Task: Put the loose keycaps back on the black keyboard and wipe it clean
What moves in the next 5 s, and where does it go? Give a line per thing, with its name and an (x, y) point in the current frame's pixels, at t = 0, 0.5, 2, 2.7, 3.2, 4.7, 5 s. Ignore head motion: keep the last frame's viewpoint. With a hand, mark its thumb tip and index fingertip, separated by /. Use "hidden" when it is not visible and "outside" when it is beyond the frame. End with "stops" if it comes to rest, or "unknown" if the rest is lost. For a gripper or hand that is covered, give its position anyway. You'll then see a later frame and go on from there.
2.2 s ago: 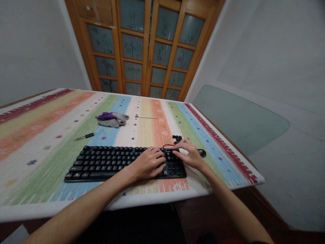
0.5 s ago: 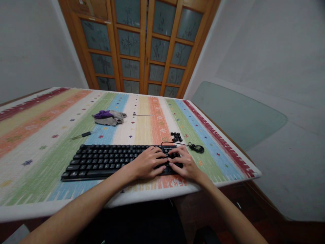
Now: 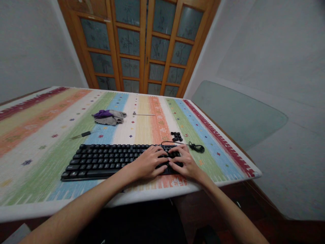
black keycap: hidden hidden (176, 135) (174, 140) (172, 158) stops
right hand: (170, 162)/(170, 165) (170, 162)/(170, 164) (175, 132)/(174, 134) (176, 142)/(174, 142) (174, 159)/(169, 157) stops

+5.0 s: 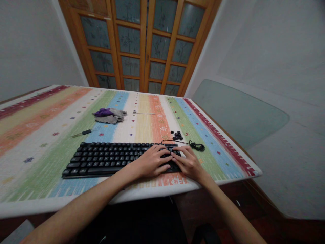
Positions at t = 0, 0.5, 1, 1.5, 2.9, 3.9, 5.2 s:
black keycap: hidden hidden hidden hidden (180, 137) (181, 129) (176, 158)
right hand: (175, 158)/(168, 155) (176, 160)/(171, 159) (174, 160)/(171, 161) (174, 161)/(172, 161) (182, 138)/(180, 138) (182, 129)/(179, 128) (179, 159)/(175, 158)

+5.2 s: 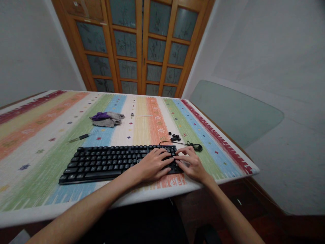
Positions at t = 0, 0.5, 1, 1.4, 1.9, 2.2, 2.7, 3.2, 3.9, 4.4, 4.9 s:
left hand: (171, 170)/(174, 162) (172, 171)/(175, 163) (172, 172)/(176, 162) (172, 172)/(177, 162) (172, 172)/(176, 162) (172, 172)/(176, 161) (172, 173)/(176, 161) (173, 173)/(176, 163) (165, 165)/(165, 157) (165, 175)/(163, 160) (163, 175)/(163, 163)
right hand: (178, 160)/(173, 159) (177, 161)/(173, 158) (178, 160)/(175, 160) (177, 159)/(173, 160) (177, 159)/(174, 160) (177, 159)/(173, 160) (177, 159)/(174, 160) (177, 159)/(174, 160) (178, 155)/(176, 157) (173, 132)/(172, 132) (169, 132)/(168, 132)

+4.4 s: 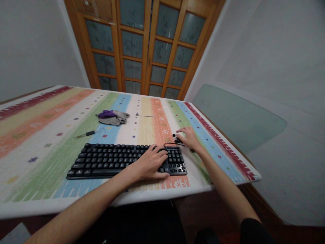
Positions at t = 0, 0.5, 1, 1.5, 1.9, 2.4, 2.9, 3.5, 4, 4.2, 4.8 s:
black keycap: (174, 135) (173, 133) (176, 149) (176, 161) (175, 162) (173, 161) (172, 163) (172, 163) (172, 164) stops
left hand: (169, 175)/(167, 161) (167, 176)/(167, 164) (171, 176)/(169, 162) (175, 166)/(169, 161) (174, 165)/(173, 160) (175, 168)/(171, 162) (174, 168)/(170, 163) (172, 169)/(170, 165) stops
right hand: (177, 134)/(175, 134) (173, 133)/(171, 134) (177, 149)/(173, 149) (178, 163)/(173, 160) (177, 162)/(173, 159) (174, 161)/(170, 161) (173, 164)/(171, 163) (174, 164)/(170, 164) (174, 165)/(170, 164) (174, 164)/(172, 164) (174, 167)/(174, 169)

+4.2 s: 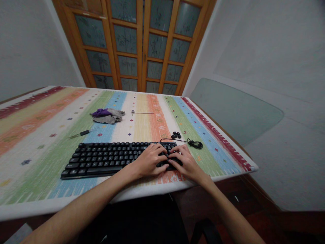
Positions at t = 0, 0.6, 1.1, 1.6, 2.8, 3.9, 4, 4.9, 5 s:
black keycap: hidden hidden hidden hidden (175, 134) (173, 158) stops
right hand: (170, 159)/(168, 159) (170, 162)/(170, 164) (170, 162)/(170, 165) (169, 162)/(170, 165) (175, 132)/(174, 134) (176, 159)/(172, 158) (175, 160)/(171, 158) (175, 161)/(169, 157) (175, 160)/(169, 157)

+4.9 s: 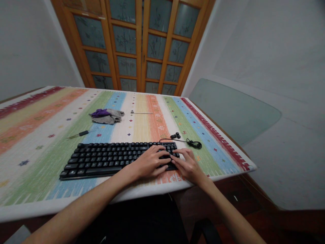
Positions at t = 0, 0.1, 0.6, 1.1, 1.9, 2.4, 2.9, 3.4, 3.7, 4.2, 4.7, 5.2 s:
black keycap: hidden hidden hidden hidden hidden hidden hidden (177, 133) (178, 131) (176, 157) stops
right hand: (174, 161)/(168, 157) (175, 160)/(168, 157) (174, 159)/(172, 159) (174, 159)/(172, 159) (174, 160)/(171, 160) (178, 153)/(176, 153) (180, 132)/(178, 132) (177, 132)/(177, 134) (178, 130)/(178, 132) (179, 157)/(176, 158) stops

